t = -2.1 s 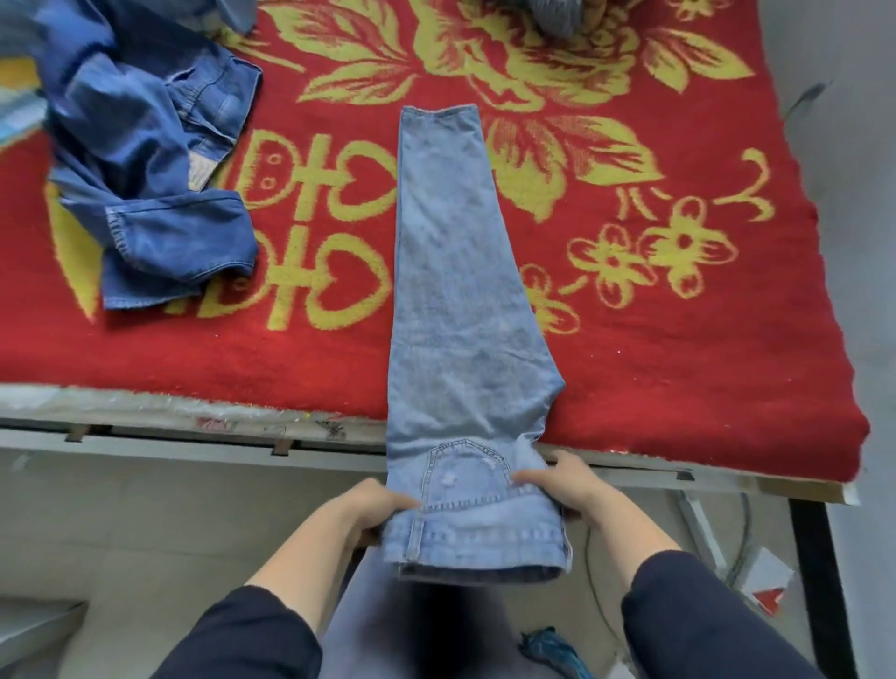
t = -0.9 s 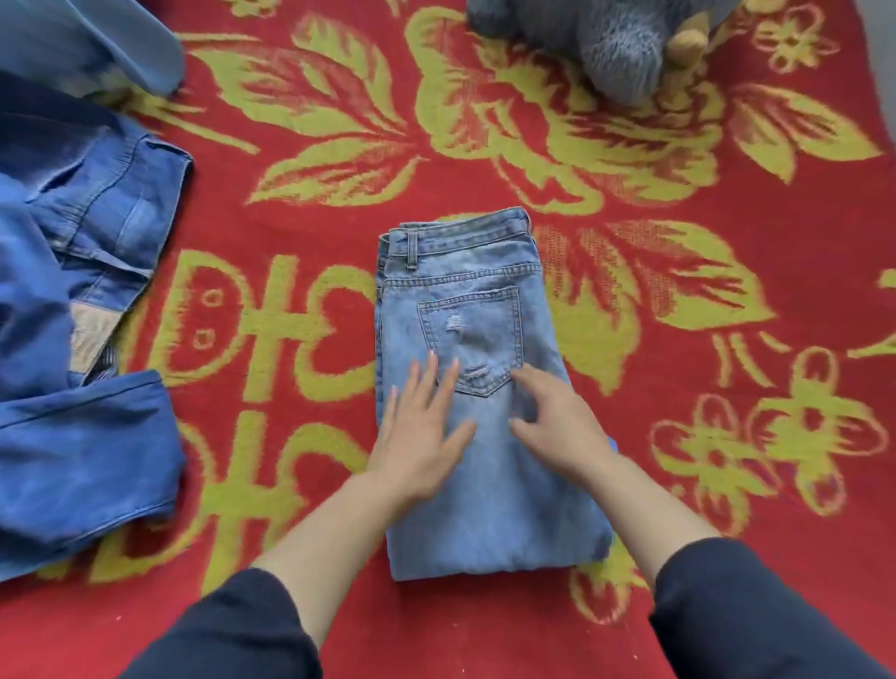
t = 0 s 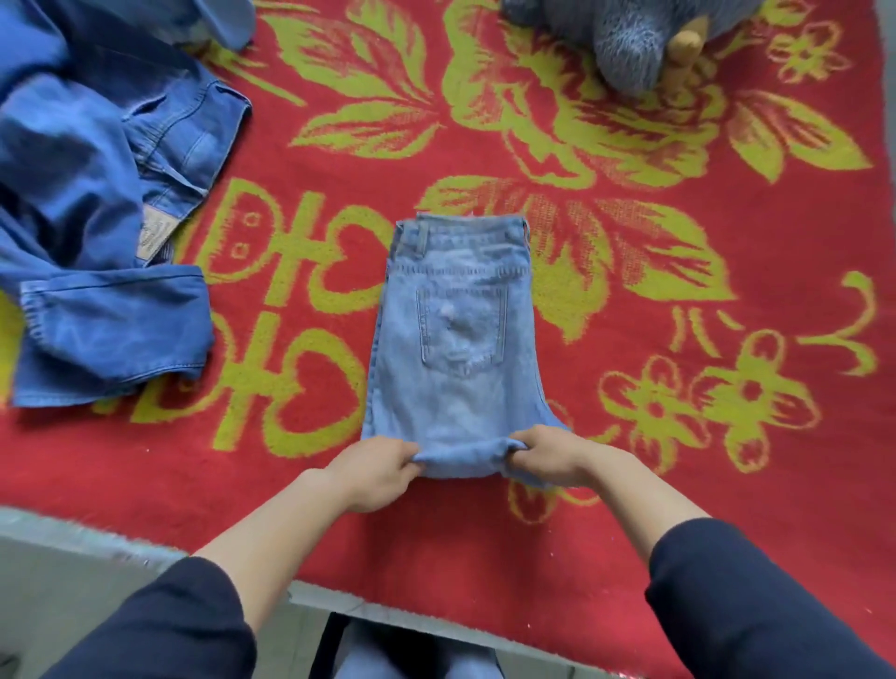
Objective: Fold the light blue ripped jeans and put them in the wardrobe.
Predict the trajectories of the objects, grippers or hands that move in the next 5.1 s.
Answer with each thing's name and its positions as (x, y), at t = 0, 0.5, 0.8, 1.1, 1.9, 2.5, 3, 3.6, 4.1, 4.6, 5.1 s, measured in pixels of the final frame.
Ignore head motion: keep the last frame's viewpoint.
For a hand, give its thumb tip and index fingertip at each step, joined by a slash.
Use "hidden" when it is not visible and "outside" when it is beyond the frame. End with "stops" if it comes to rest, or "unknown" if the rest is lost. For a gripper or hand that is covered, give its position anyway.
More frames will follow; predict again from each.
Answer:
light blue ripped jeans: (459, 357) (478, 454) (472, 423) (473, 429) (454, 500) outside outside outside outside outside outside
left hand: (420, 462)/(407, 473) (441, 435)/(421, 436) (437, 353)/(426, 361) (452, 373)/(445, 336) (411, 474)/(412, 442) outside unknown
right hand: (514, 462)/(516, 474) (537, 436)/(546, 424) (528, 366)/(545, 366) (516, 362)/(518, 339) (494, 441)/(503, 434) outside unknown

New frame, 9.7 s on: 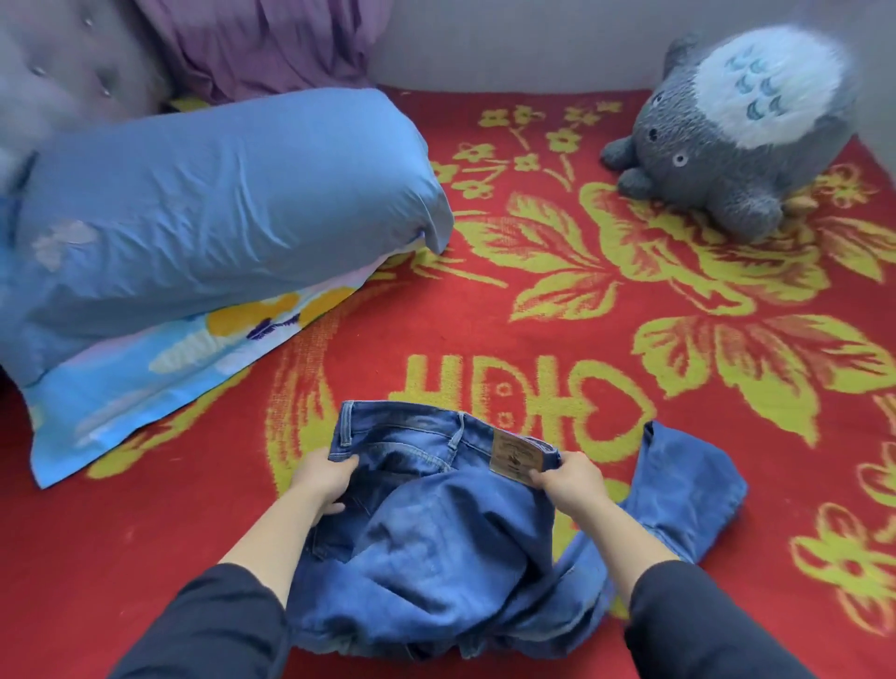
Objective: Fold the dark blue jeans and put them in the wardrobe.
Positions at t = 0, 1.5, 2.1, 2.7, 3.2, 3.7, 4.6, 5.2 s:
dark blue jeans: (455, 539) (694, 473) (644, 506) (652, 509) (685, 600) (665, 586) (531, 429) (524, 405)
left hand: (355, 454)/(353, 457) (593, 654)/(589, 576) outside/(575, 641) outside outside (583, 602)/(564, 559) (531, 407)/(470, 351) (530, 402)/(466, 349)
right hand: (533, 475)/(534, 472) outside (756, 671)/(749, 643) outside/(758, 665) outside (698, 587)/(702, 574) (547, 332)/(550, 322) (631, 254)/(634, 267)

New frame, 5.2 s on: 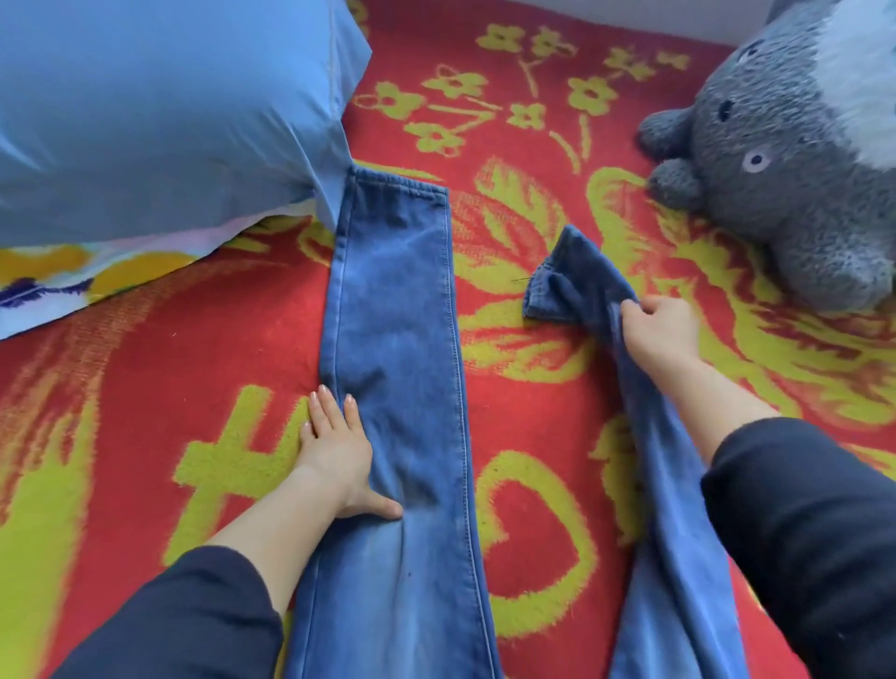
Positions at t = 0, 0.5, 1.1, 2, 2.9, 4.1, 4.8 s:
dark blue jeans: (413, 490) (416, 606) outside outside (401, 667) (403, 477) (387, 607)
left hand: (408, 504)/(340, 392) (409, 507)/(342, 395) outside outside outside (334, 493)/(315, 515) (325, 587)/(308, 607)
right hand: (632, 304)/(631, 326) (671, 471)/(702, 464) outside outside (457, 566)/(470, 534) (355, 328)/(374, 284) (376, 587)/(383, 516)

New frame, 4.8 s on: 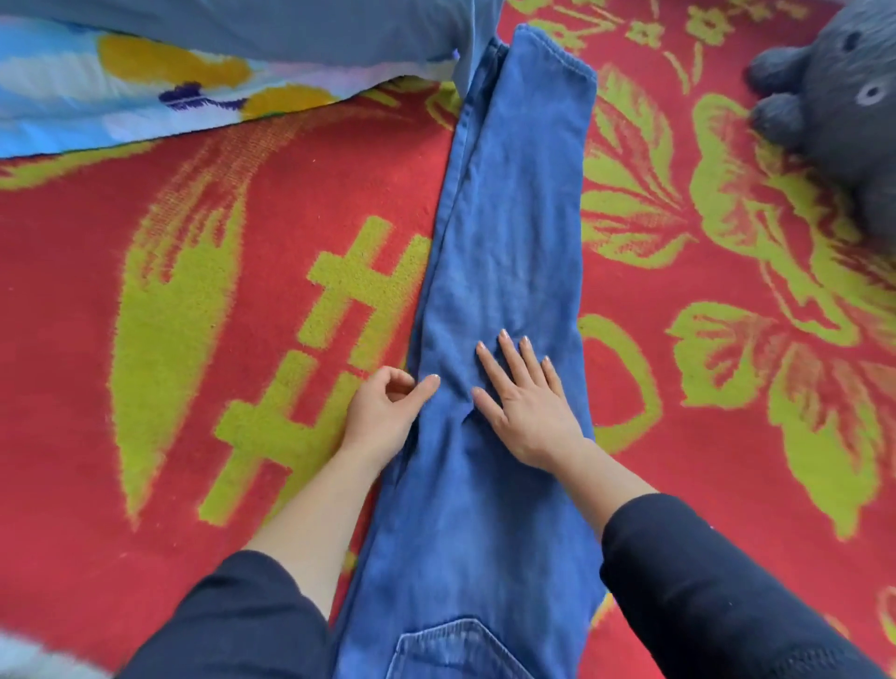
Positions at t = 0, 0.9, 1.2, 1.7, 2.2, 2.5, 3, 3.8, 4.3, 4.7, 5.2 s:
dark blue jeans: (483, 406) outside outside outside outside (538, 501) (503, 447) (504, 453) outside outside (528, 595)
left hand: (435, 378)/(418, 392) outside outside outside (382, 520)/(422, 524) (441, 242)/(484, 280) (456, 599)/(454, 513) (419, 644)/(460, 580) outside (498, 637)/(475, 622) (501, 476)/(483, 406)
right hand: (474, 390)/(484, 340) outside outside outside (615, 570)/(627, 556) (633, 356)/(665, 330) (527, 629)/(527, 534) (550, 663)/(531, 588) outside (637, 615)/(656, 605) (563, 485)/(561, 402)

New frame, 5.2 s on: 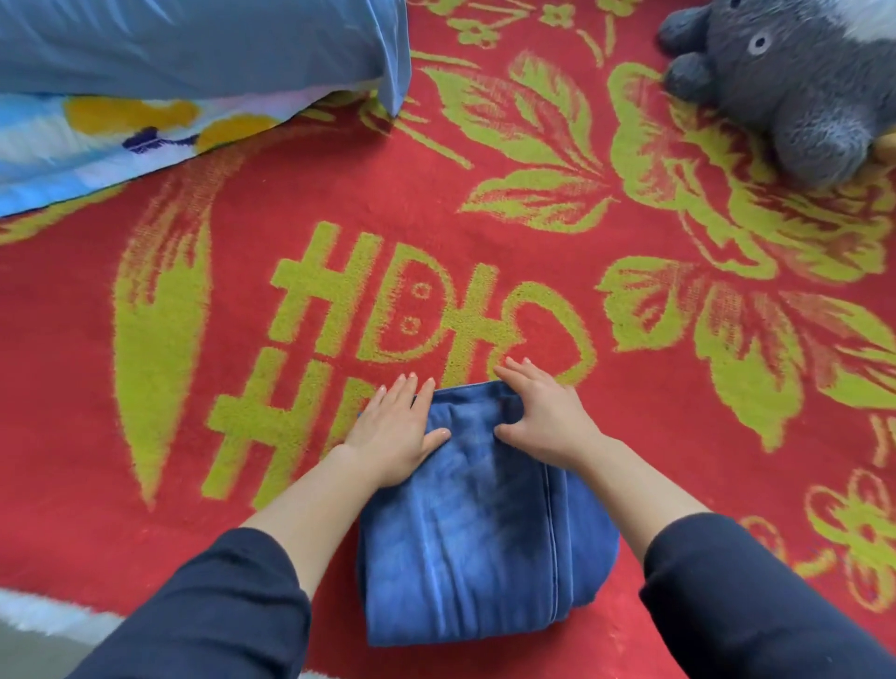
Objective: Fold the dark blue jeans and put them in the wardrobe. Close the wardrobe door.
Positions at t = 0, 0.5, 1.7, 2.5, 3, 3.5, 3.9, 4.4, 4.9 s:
dark blue jeans: (476, 518) (451, 578) hidden hidden hidden outside hidden hidden hidden
left hand: (448, 427)/(431, 372) (444, 490)/(426, 459) unknown
right hand: (500, 428)/(495, 360) (490, 490)/(475, 417) unknown

